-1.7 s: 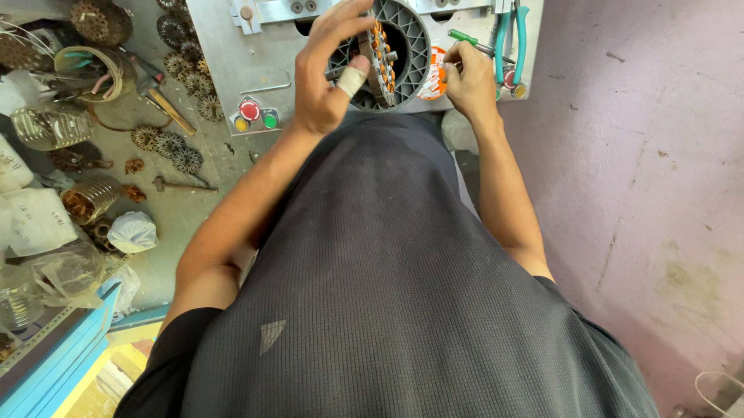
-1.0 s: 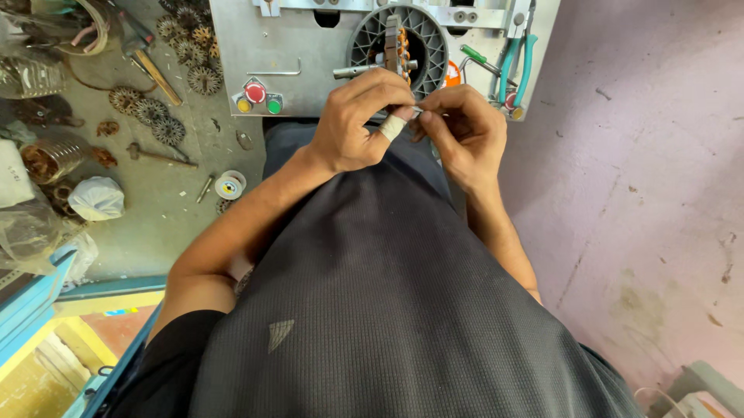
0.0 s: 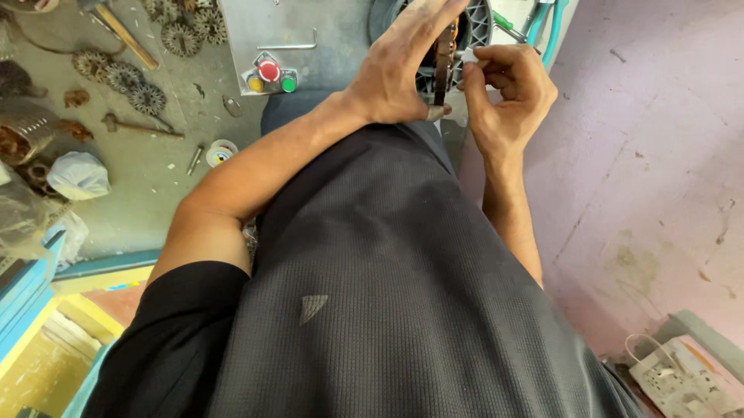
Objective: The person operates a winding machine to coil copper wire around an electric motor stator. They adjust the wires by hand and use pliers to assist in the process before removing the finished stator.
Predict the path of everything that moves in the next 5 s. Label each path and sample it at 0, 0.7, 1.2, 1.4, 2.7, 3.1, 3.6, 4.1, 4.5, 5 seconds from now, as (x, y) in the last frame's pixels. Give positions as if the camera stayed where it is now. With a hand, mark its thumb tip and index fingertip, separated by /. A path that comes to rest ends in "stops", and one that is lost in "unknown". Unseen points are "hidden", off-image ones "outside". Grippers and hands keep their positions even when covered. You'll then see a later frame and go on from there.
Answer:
copper-wound stator with shaft: (444, 58) (438, 55) (443, 54) (445, 53) (448, 49) (448, 50) (447, 48) (452, 47) (449, 43) (436, 42)
small white insulation piece: (468, 56) (454, 61) (453, 54) (454, 54) (457, 59) (456, 55) (458, 57) hidden hidden hidden
left hand: (445, 105)/(456, 5) (432, 92)/(445, 24) unknown
right hand: (469, 62)/(478, 55) (457, 65)/(465, 60) (456, 60)/(462, 57) (462, 63)/(463, 56) (460, 63)/(465, 61) (459, 61)/(461, 55) (463, 57)/(467, 43) (461, 50)/(475, 34) (499, 27)/(504, 15) (471, 39)/(476, 28)

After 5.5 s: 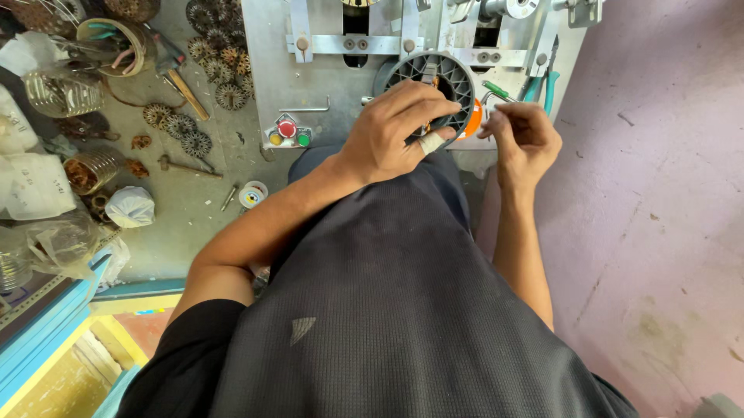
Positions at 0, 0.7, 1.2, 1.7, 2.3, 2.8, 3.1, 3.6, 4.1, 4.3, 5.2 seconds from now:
copper-wound stator with shaft: (430, 99) (427, 98) (428, 114) (429, 114) (429, 114) (429, 114) (431, 114) (432, 111) (424, 108) (424, 107) (421, 97)
small white insulation piece: (482, 131) (437, 139) (440, 119) (439, 126) (435, 119) (440, 120) hidden hidden hidden hidden hidden
left hand: (453, 132)/(454, 105) (426, 136)/(429, 125) (435, 155)/(446, 84) (413, 125)/(441, 96) (419, 111)/(444, 96) (420, 112)/(444, 89) (424, 116)/(443, 85) (410, 114)/(439, 83) (425, 140)/(437, 63) (423, 133)/(436, 63) (431, 144)/(431, 138)
right hand: (494, 113)/(496, 111) (448, 135)/(453, 129) (445, 126)/(450, 117) (440, 129)/(447, 128) (442, 126)/(443, 121) (445, 123)/(449, 113) (443, 117)/(451, 105) (450, 114)/(456, 103) (479, 110)/(479, 100) (476, 103)/(476, 94) (453, 140)/(457, 135)

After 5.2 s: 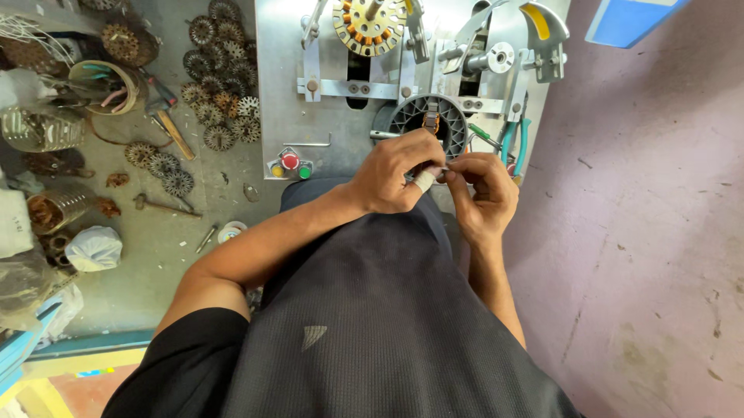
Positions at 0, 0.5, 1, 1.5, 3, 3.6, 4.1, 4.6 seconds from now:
copper-wound stator with shaft: (431, 125) (431, 125) (427, 142) (429, 138) (427, 144) (424, 145) (428, 139) (431, 139)
small white insulation piece: (444, 170) (436, 155) (441, 146) (435, 154) hidden hidden hidden hidden
left hand: (435, 171)/(435, 165) (419, 161)/(427, 145) (421, 185)/(446, 97) (416, 174)/(443, 117) (418, 151)/(440, 125) (406, 146)/(435, 122) (419, 151)/(436, 98) (420, 157)/(426, 94)
right hand: (452, 169)/(456, 164) (442, 162)/(449, 153) (444, 152)/(451, 145) (437, 160)/(443, 154) (437, 151)/(442, 141) (430, 148)/(440, 134) (485, 148)/(489, 143) (471, 147)/(477, 140)

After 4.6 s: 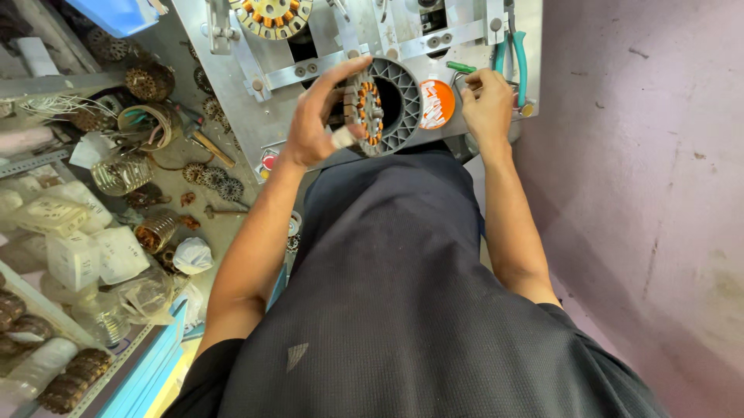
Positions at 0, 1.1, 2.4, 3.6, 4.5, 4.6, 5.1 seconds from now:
copper-wound stator with shaft: (365, 113) (362, 111) (352, 119) (376, 126) (379, 119) stops
small white insulation piece: hidden hidden (362, 148) (391, 120) (391, 122) (388, 120) (388, 116)
left hand: (367, 132)/(356, 58) (335, 88)/(342, 57) (354, 154)/(347, 146) (396, 159)/(373, 87) (372, 121)/(392, 95) (374, 120)/(389, 98) (373, 113)/(389, 96)
right hand: (463, 85)/(468, 75) (425, 99)/(426, 87) (372, 153)/(369, 146) (397, 124)/(401, 116) (393, 126)/(396, 124) (392, 126)/(394, 123) (394, 124)/(390, 113)

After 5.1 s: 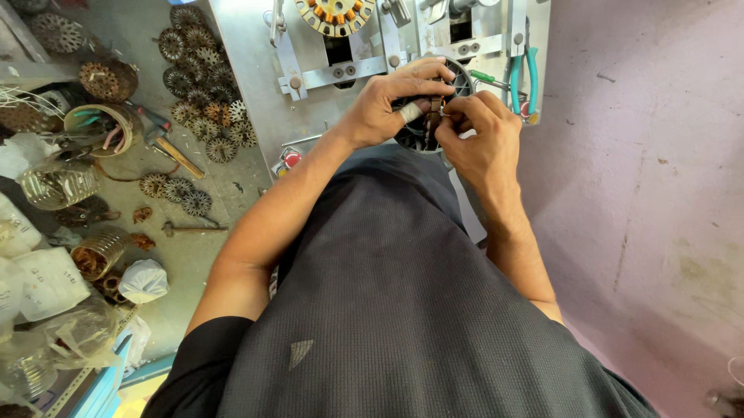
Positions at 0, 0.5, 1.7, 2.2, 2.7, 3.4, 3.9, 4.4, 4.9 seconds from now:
copper-wound stator with shaft: (436, 110) (437, 107) (438, 109) (433, 110) (432, 110) (435, 94) (435, 94) (433, 112) (432, 111)
small white insulation piece: hidden hidden hidden hidden hidden (465, 130) (440, 144) (447, 115) (442, 117)
left hand: (422, 108)/(448, 90) (425, 107)/(450, 88) (425, 111)/(448, 80) (414, 113)/(441, 77) (436, 161)/(446, 62) (459, 141)/(459, 118) (432, 146)/(435, 134) (441, 153)/(451, 66) (412, 123)/(447, 94)
right hand: (447, 118)/(447, 106) (445, 118)/(449, 107) (450, 108)/(454, 95) (486, 87)/(489, 82) (462, 99)/(466, 96) (477, 130)/(475, 124) (449, 138)/(451, 137) (451, 121)/(457, 115) (444, 122)/(451, 118)

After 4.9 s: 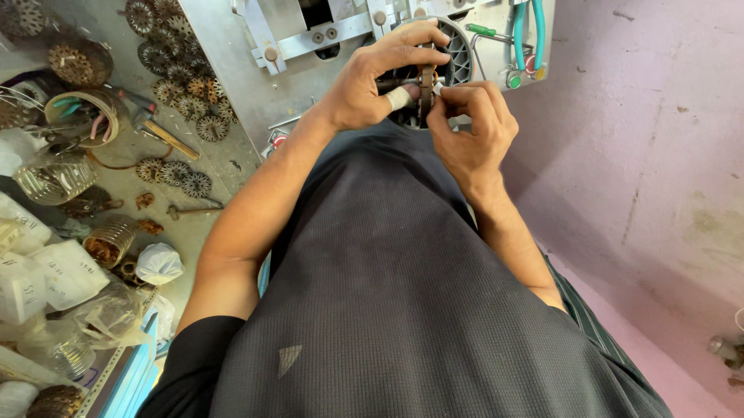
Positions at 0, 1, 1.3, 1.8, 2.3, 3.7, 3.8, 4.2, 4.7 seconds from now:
small white insulation piece: hidden hidden hidden hidden hidden (440, 132) (435, 133) (446, 105) (448, 91)
left hand: (405, 96)/(442, 62) (423, 87)/(442, 47) (422, 83)/(444, 44) (417, 74)/(438, 22) (427, 134)/(423, 36) (430, 128)/(434, 123) (423, 131)/(431, 125) (418, 103)/(426, 88) (415, 92)/(445, 59)
right hand: (441, 93)/(448, 90) (444, 83)/(450, 69) (443, 78)/(453, 63) (461, 57)/(466, 49) (455, 64)/(459, 56) (447, 134)/(453, 128) (441, 132)/(449, 127) (453, 108)/(458, 102) (451, 97)/(458, 93)

